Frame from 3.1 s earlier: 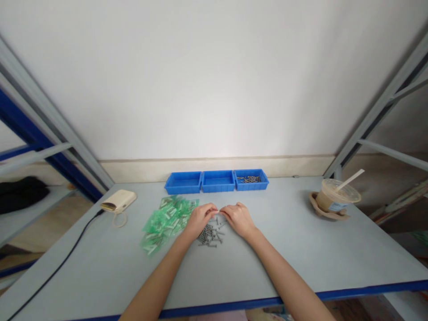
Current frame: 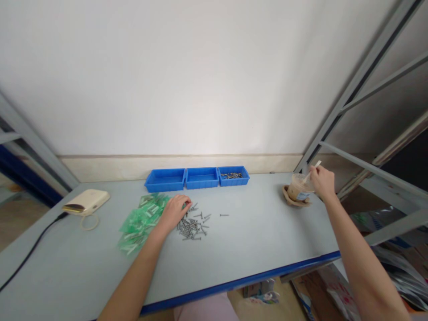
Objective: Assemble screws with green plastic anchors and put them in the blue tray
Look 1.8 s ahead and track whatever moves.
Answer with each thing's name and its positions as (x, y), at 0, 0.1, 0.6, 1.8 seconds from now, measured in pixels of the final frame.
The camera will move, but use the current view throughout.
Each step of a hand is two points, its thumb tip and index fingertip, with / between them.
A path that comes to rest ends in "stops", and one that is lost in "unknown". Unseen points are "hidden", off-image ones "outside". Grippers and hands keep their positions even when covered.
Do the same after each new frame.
left hand: (192, 204)/(191, 206) (191, 204)/(191, 204) (186, 199)/(191, 192) (184, 199)/(191, 199)

